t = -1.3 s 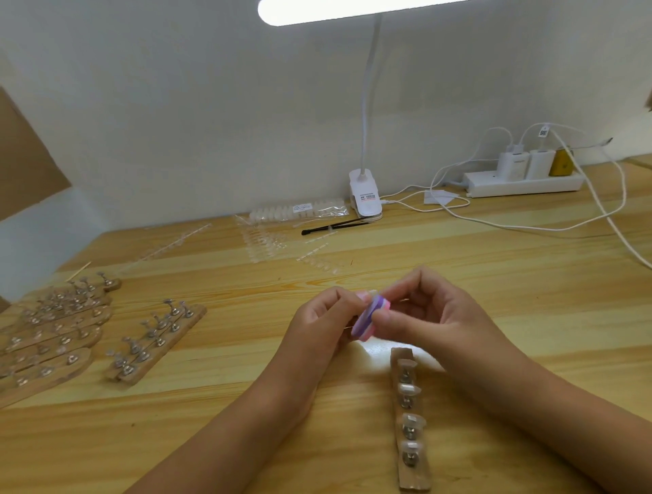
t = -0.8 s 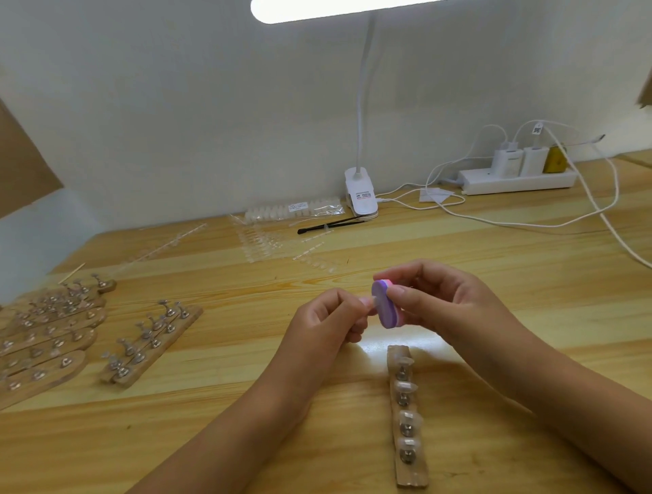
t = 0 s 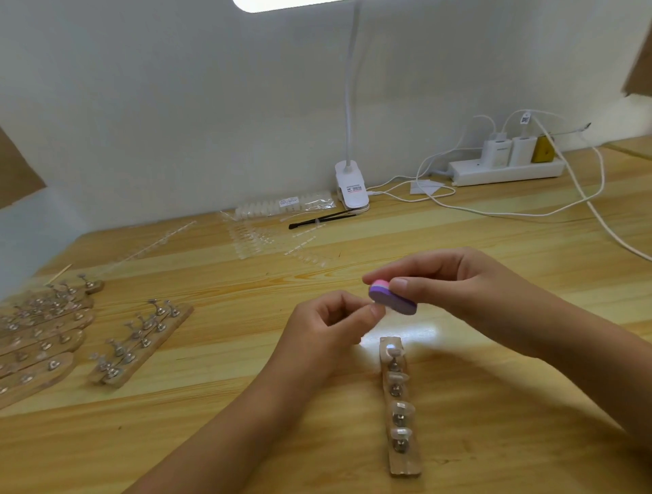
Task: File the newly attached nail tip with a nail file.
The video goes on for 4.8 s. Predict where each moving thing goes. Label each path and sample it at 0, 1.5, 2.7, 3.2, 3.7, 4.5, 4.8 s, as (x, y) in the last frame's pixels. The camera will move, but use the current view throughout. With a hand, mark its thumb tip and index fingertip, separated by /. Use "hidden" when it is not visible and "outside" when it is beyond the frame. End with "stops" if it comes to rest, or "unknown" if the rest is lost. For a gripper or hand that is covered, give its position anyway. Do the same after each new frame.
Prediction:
pink and purple nail buffer: (392, 297) (389, 301) (369, 297) (376, 276) (381, 292) (384, 294) (385, 283)
left hand: (394, 311)/(385, 318) (378, 302)/(370, 322) (361, 291)/(369, 299) (372, 295)/(372, 315) (381, 306)/(385, 318) (372, 298)/(364, 316) (373, 300)/(367, 320)
right hand: (393, 287)/(363, 278) (391, 287)/(371, 282) (377, 295)/(379, 275) (389, 270)/(376, 268) (392, 302)/(354, 284) (392, 315)/(364, 277) (389, 308)/(376, 270)

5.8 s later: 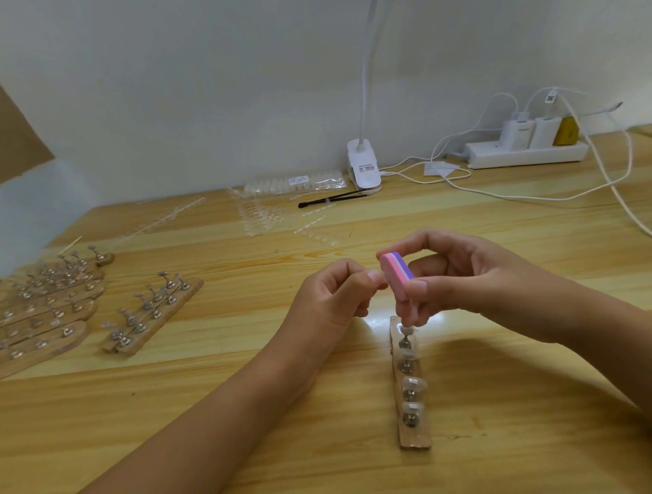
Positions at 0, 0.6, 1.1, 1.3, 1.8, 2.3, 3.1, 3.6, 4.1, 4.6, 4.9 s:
pink and purple nail buffer: (397, 276) (397, 283) (400, 276) (397, 266) (394, 264) (398, 268) (427, 242) (417, 269) (417, 273) (425, 255) (422, 252)
metal stand with clear nail tip: (380, 276) (378, 274) hidden hidden hidden hidden (396, 283) (402, 304) (405, 316) stops
metal stand with clear nail tip: (405, 338) (405, 338) (405, 338) (405, 338) (405, 338) (405, 338) (405, 338) (405, 338) (405, 338) (406, 336) (382, 309)
left hand: (384, 277)/(379, 299) (383, 273)/(374, 296) (387, 278)/(380, 299) (387, 278)/(382, 298) (386, 277)/(381, 297) (391, 285)/(387, 302) (391, 266)/(410, 286) (409, 290)/(393, 332) (404, 294)/(402, 320) (414, 343)/(404, 334) (396, 307)/(386, 315)
right hand: (403, 288)/(377, 256) (401, 296)/(378, 263) (403, 289)/(379, 256) (400, 281)/(380, 251) (397, 279)/(379, 250) (404, 279)/(375, 251) (417, 249)/(418, 228) (407, 277)/(404, 257) (407, 282)/(402, 262) (414, 259)/(413, 243) (419, 254)/(411, 239)

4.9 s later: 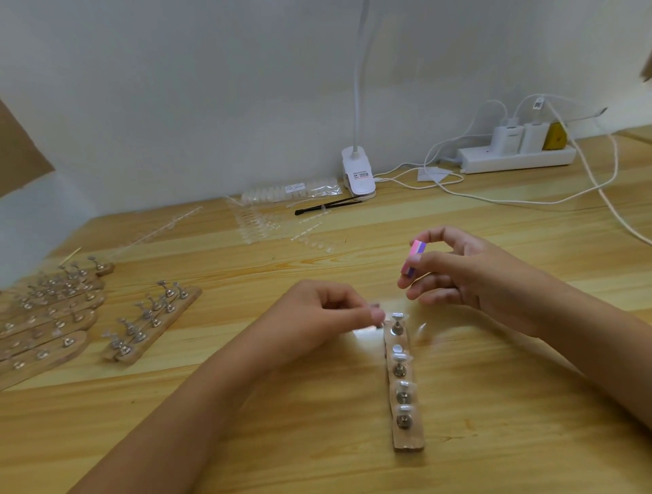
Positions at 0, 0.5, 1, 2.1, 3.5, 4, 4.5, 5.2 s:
pink and purple nail buffer: (414, 258) (393, 255) (394, 263) (398, 257) (395, 283) (395, 295) (396, 285) (395, 297)
metal stand with clear nail tip: (375, 315) (358, 263) (377, 275) (364, 261) (373, 282) (375, 286) (378, 289) (379, 279)
left hand: (389, 312)/(380, 320) (368, 273)/(365, 266) (377, 271)/(381, 276) (361, 262)/(380, 264) (386, 292)/(382, 294) (410, 315)/(404, 312) (392, 294)/(384, 300) (389, 284)/(381, 296)
right hand: (410, 260)/(404, 245) (401, 263)/(372, 237) (398, 273)/(371, 244) (410, 252)/(388, 236) (401, 273)/(370, 260) (396, 285)/(366, 277) (395, 275)/(374, 269) (395, 284)/(388, 280)

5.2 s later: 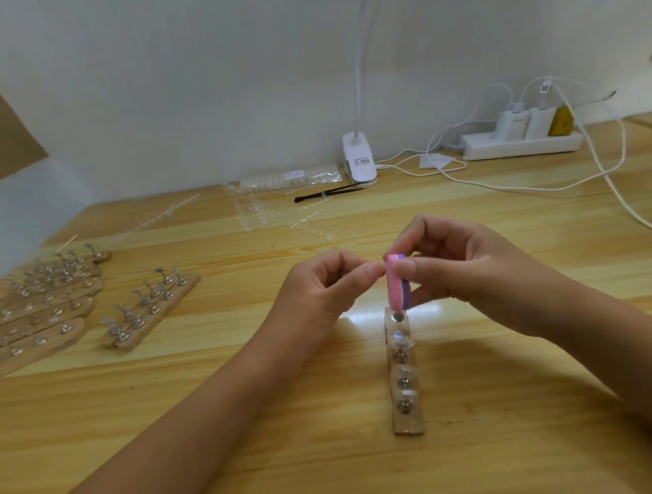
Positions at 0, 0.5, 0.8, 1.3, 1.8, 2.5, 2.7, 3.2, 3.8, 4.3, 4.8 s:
pink and purple nail buffer: (397, 282) (406, 275) (392, 270) (391, 273) (402, 286) (401, 270) (402, 271) (408, 259) stops
metal stand with clear nail tip: (381, 264) (377, 264) (374, 260) (374, 263) (381, 284) (363, 267) (358, 262) (375, 326) (374, 340) (370, 338) (362, 333)
left hand: (391, 269)/(383, 281) (390, 270)/(390, 281) (382, 260)/(390, 271) (387, 258)/(384, 277) (402, 301)/(386, 291) (395, 274)/(385, 280) (360, 249)/(369, 269) (384, 307)/(362, 335) (370, 308)/(374, 308) (366, 331)/(369, 323) (365, 336)/(368, 318)
right hand: (398, 269)/(389, 265) (403, 261)/(389, 257) (404, 258)/(393, 251) (403, 259)/(389, 251) (397, 273)/(367, 265) (400, 254)/(373, 249) (408, 259)/(382, 249) (410, 242)/(389, 241) stops

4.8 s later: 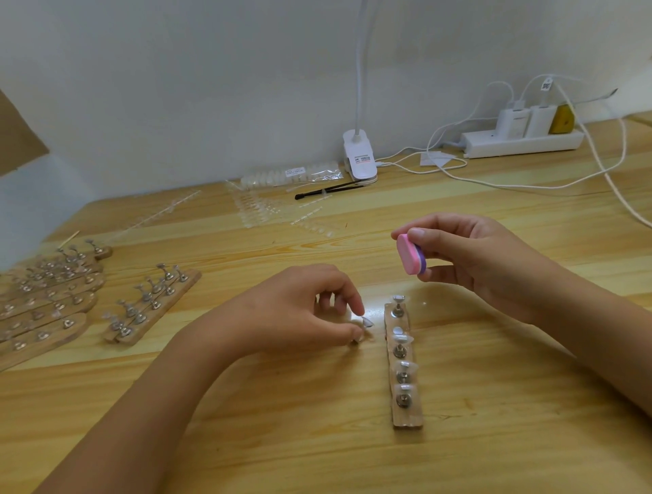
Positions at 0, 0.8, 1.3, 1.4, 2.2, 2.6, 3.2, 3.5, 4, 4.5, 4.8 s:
pink and purple nail buffer: (411, 254) (409, 257) (410, 255) (410, 255) (410, 257) (408, 259) (412, 252) (411, 249) (408, 262) (406, 262) (399, 263)
metal stand with clear nail tip: (362, 328) (396, 318) (396, 322) (403, 314) stops
metal stand with clear nail tip: (400, 346) (400, 346) (400, 346) (400, 346) (402, 340) (399, 333) (364, 273) (366, 256) (380, 264) (382, 254) (376, 253)
wooden nail stand base strip: (402, 366) (402, 366) (402, 366) (402, 366) (406, 355) (403, 347) (412, 355) stops
left hand: (365, 332)/(367, 314) (393, 305)/(388, 297) (378, 306)/(388, 301) (380, 307)/(397, 308) (405, 319)/(388, 312) (401, 309)/(387, 307) (374, 272)/(362, 267) (381, 263)/(373, 261) (384, 275)/(385, 269) (382, 263)/(389, 252) (381, 261)/(384, 261)
right hand: (414, 237)/(392, 240) (410, 239)/(390, 240) (411, 237)/(391, 240) (411, 238)/(391, 239) (410, 238)/(390, 241) (408, 240)/(388, 242) (415, 235)/(393, 238) (417, 232)/(391, 235) (407, 238)/(383, 240) (403, 242)/(380, 244) (401, 243)/(377, 242)

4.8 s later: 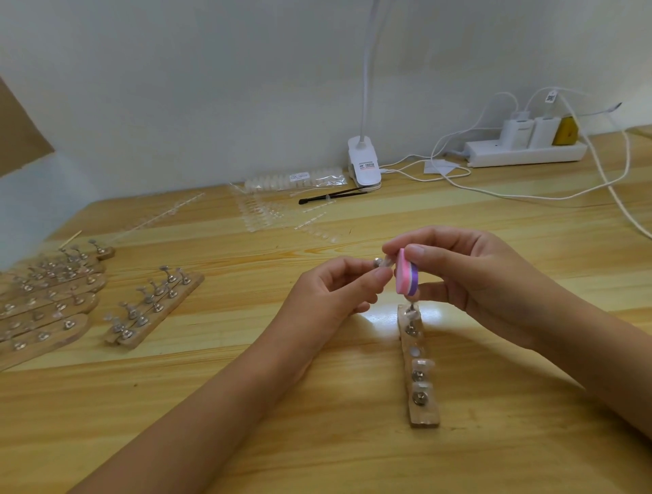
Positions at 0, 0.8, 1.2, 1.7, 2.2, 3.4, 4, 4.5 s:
pink and purple nail buffer: (406, 272) (399, 268) (393, 279) (394, 267) (399, 252) (386, 279) (396, 271) (404, 264)
right hand: (409, 252)/(384, 250) (403, 257)/(383, 240) (404, 264)/(380, 259) (409, 259)/(388, 252) (414, 248)/(395, 240) (402, 265)/(383, 257) (409, 259)/(385, 252) (416, 250)/(387, 241)

